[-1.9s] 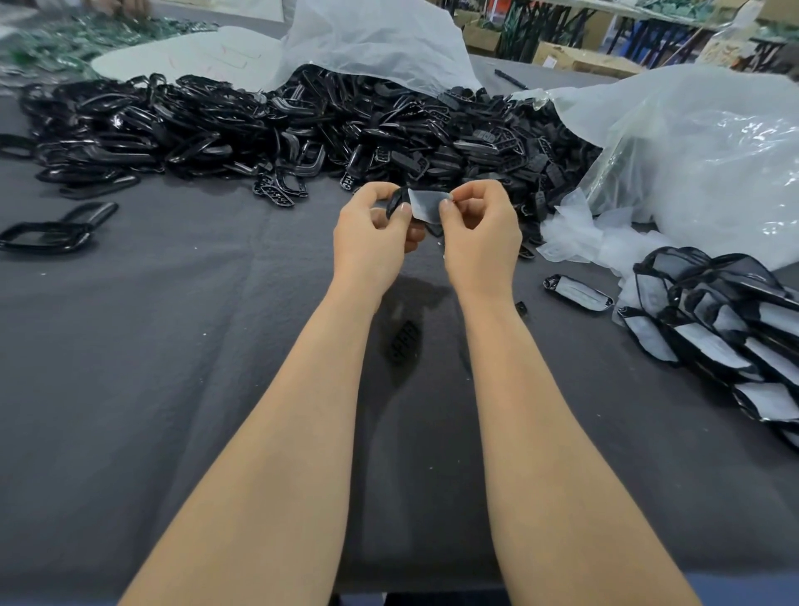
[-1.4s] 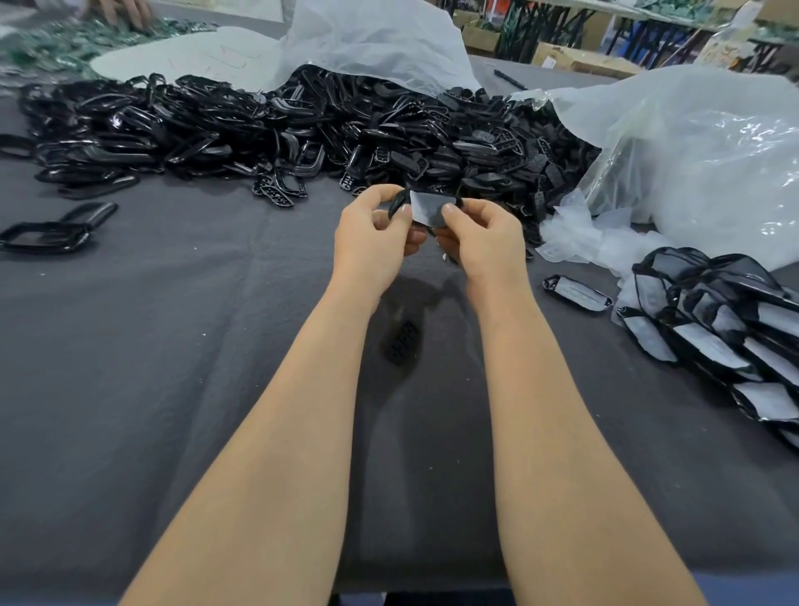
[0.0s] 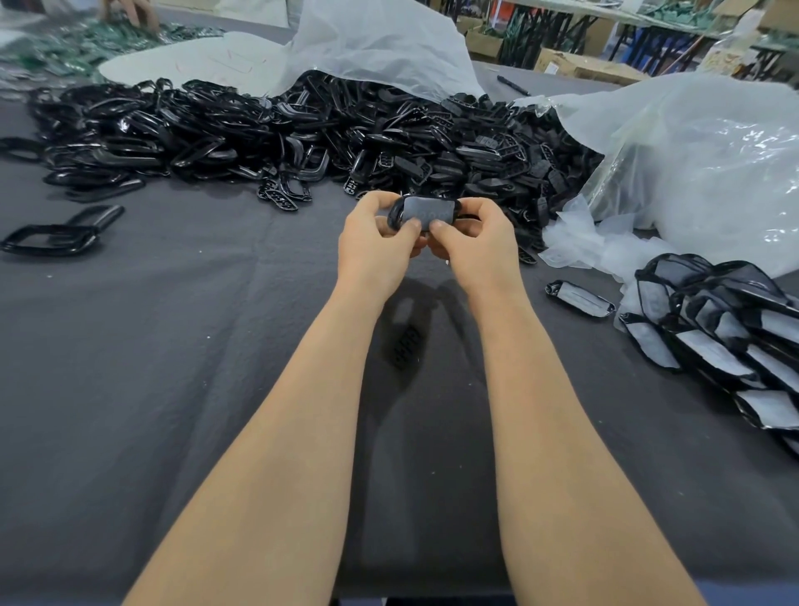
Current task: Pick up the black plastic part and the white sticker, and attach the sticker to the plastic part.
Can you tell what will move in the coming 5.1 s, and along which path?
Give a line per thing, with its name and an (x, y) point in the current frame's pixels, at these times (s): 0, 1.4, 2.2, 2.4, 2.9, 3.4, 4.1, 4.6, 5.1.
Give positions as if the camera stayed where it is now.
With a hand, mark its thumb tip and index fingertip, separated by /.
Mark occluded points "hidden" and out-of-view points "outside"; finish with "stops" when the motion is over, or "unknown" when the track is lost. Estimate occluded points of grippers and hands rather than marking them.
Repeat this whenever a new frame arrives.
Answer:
black plastic frame: (424, 214) (427, 224) (430, 231) (423, 230) (425, 230) (459, 219) (778, 286) hidden hidden
white translucent sticker: (428, 212) (429, 226) (431, 231) (426, 230) (426, 230) (460, 218) (778, 289) hidden hidden
left hand: (412, 220)/(407, 202) (419, 213)/(413, 212) (418, 226)/(419, 216) (411, 228)/(413, 219) (411, 234)/(416, 219) (433, 219)/(434, 202) (740, 281)/(728, 268) (653, 214)/(653, 207) (335, 207)/(343, 192)
right hand: (434, 223)/(447, 208) (437, 215)/(436, 207) (457, 224)/(451, 218) (440, 228)/(444, 214) (440, 234)/(446, 212) (473, 218)/(480, 203) outside (695, 232)/(691, 231) (390, 220)/(393, 194)

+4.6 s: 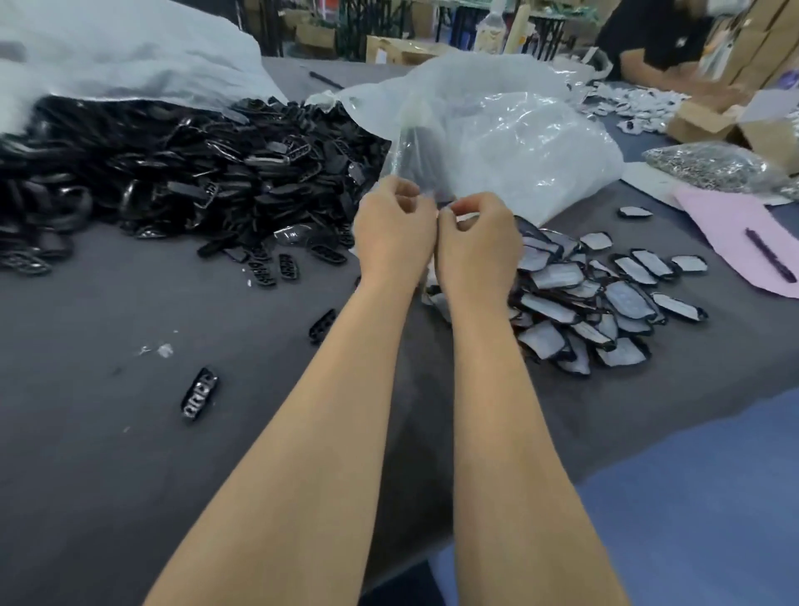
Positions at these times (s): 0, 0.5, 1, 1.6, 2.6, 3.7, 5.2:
black plastic frame: hidden hidden hidden hidden (177, 249) (142, 258) (182, 242)
black plastic grille insert: hidden hidden hidden hidden (253, 222) (266, 245) (204, 230)
left hand: (417, 197)/(419, 189) (92, 258)/(96, 240) outside (77, 209)/(124, 246) (144, 256)/(145, 247) (140, 258)/(134, 238) (148, 251)/(146, 228)
right hand: (449, 206)/(449, 205) (172, 256)/(174, 226) (27, 270)/(32, 249) (173, 232)/(164, 230) (258, 233)/(247, 223) (272, 244)/(274, 250) (228, 237)/(221, 226)

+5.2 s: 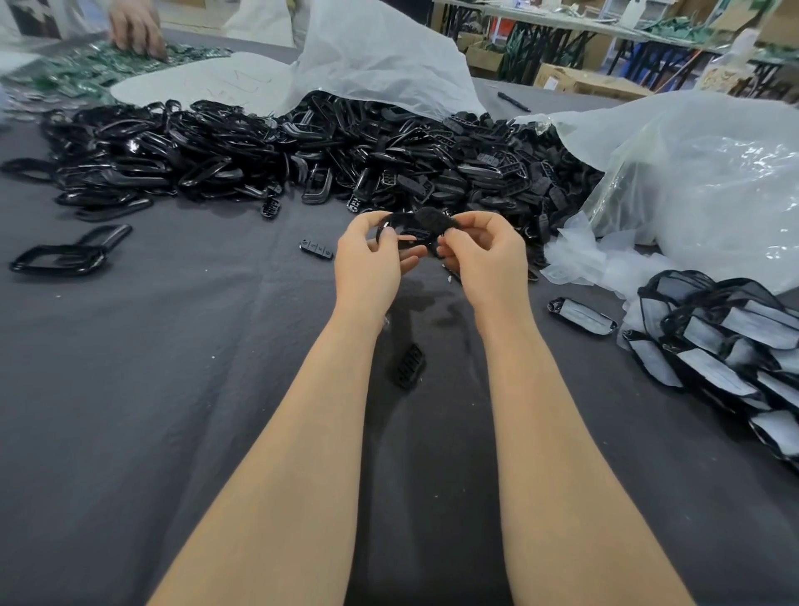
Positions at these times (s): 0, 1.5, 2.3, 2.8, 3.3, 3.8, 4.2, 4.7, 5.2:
black plastic grille insert: (434, 221) (417, 230) (416, 225) (417, 223) (418, 225) (418, 225) (418, 225) (418, 225) hidden
white translucent sticker: hidden hidden hidden hidden hidden hidden (470, 215) (479, 211) (426, 232)
left hand: (382, 229)/(387, 209) (394, 231)/(398, 219) (390, 229)/(389, 213) (393, 226)/(394, 212) (394, 227)/(391, 209) (393, 227)/(390, 210) (391, 227)/(390, 209) (391, 227)/(390, 209) (410, 235)/(414, 212)
right hand: (450, 231)/(452, 221) (477, 228)/(478, 218) (523, 276)/(538, 273) (520, 269)/(536, 273) (520, 271)/(531, 273) (534, 259)/(543, 259) (487, 218)/(485, 221) (487, 222)/(493, 215) (447, 228)/(443, 224)

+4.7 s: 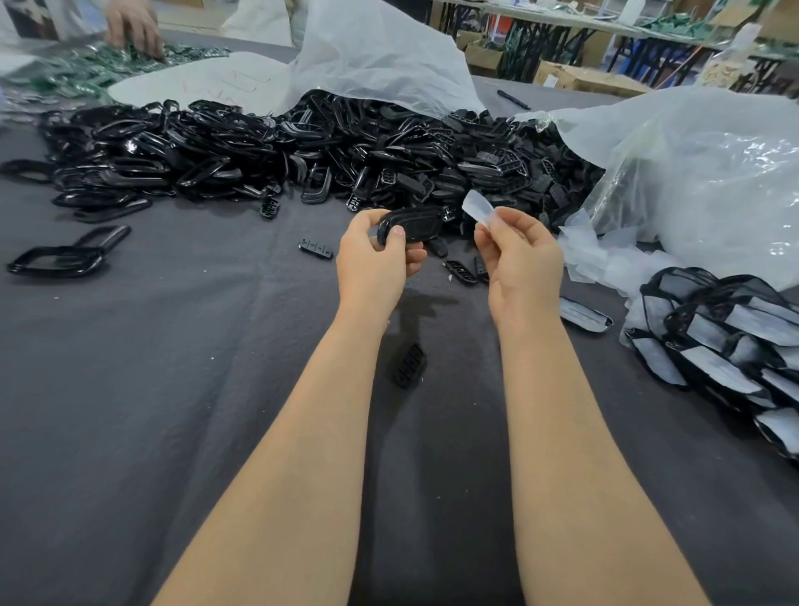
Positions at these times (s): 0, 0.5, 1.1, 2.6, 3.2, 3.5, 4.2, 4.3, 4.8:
black plastic frame: (412, 225) (418, 226) (426, 230) (434, 231) (429, 233) (425, 234) (430, 234) (430, 235) (413, 236)
white translucent sticker: (479, 209) (426, 231) (439, 232) (439, 231) (433, 233) (429, 234) (433, 234) (432, 236) (415, 239)
left hand: (392, 226)/(390, 208) (411, 234)/(415, 211) (424, 231)/(420, 214) (414, 221)/(428, 217) (419, 233)/(418, 218) (425, 239)/(415, 218) (422, 240)/(423, 218) (422, 241)/(423, 217) (413, 231)/(422, 221)
right hand: (488, 220)/(494, 213) (448, 226)/(444, 223) (458, 224)/(460, 225) (457, 222)/(450, 227) (446, 227)/(443, 231) (439, 233)/(435, 236) (452, 229)/(446, 230) (450, 232)/(445, 231) (425, 232)/(423, 232)

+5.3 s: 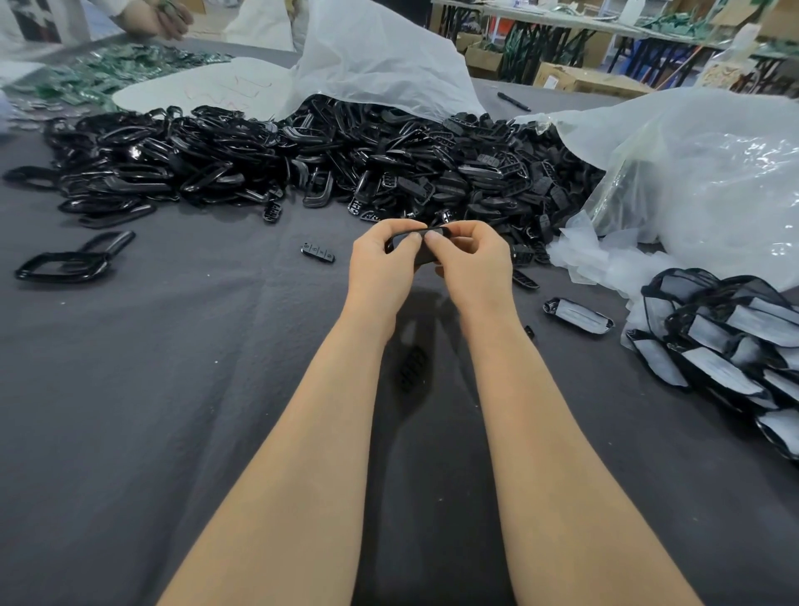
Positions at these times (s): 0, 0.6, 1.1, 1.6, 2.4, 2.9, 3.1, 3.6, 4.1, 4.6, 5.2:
left hand: (413, 238)/(428, 227) (402, 239)/(422, 226) (416, 242)/(416, 236) (424, 243)/(426, 245) (405, 246)/(426, 244) (408, 242)/(419, 230) (415, 244)/(426, 233) (418, 246)/(424, 234) (416, 245)/(424, 234) (413, 249)/(416, 230) (416, 253)/(417, 225)
right hand: (427, 232)/(434, 231) (435, 243)/(435, 231) (450, 246)/(456, 229) (435, 251)/(451, 229) (453, 243)/(456, 234) (434, 238)/(443, 237) (436, 237)/(447, 240) (442, 242)/(450, 238) (441, 250)/(445, 247) (440, 256)/(444, 236) (452, 250)/(450, 236)

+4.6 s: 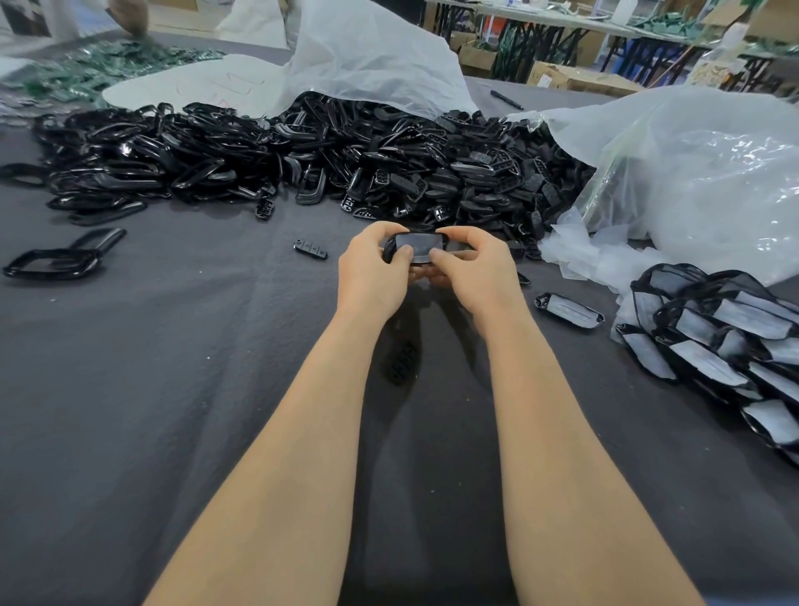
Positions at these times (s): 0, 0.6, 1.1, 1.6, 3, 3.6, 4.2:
black plastic frame: (416, 247) (418, 245) (422, 245) (655, 250) hidden hidden hidden
white translucent sticker: (418, 247) (420, 245) (425, 245) (658, 251) hidden hidden hidden
left hand: (405, 245)/(408, 226) (408, 249)/(409, 221) (411, 248)/(413, 221) (637, 245)/(638, 227) (261, 204)/(271, 192) (293, 193)/(301, 175) (400, 225)/(401, 213)
right hand: (433, 252)/(436, 233) (443, 246)/(442, 232) (453, 242)/(446, 233) (679, 254)/(692, 246) (308, 212)/(309, 188) (314, 198)/(296, 189) (477, 245)/(470, 242)

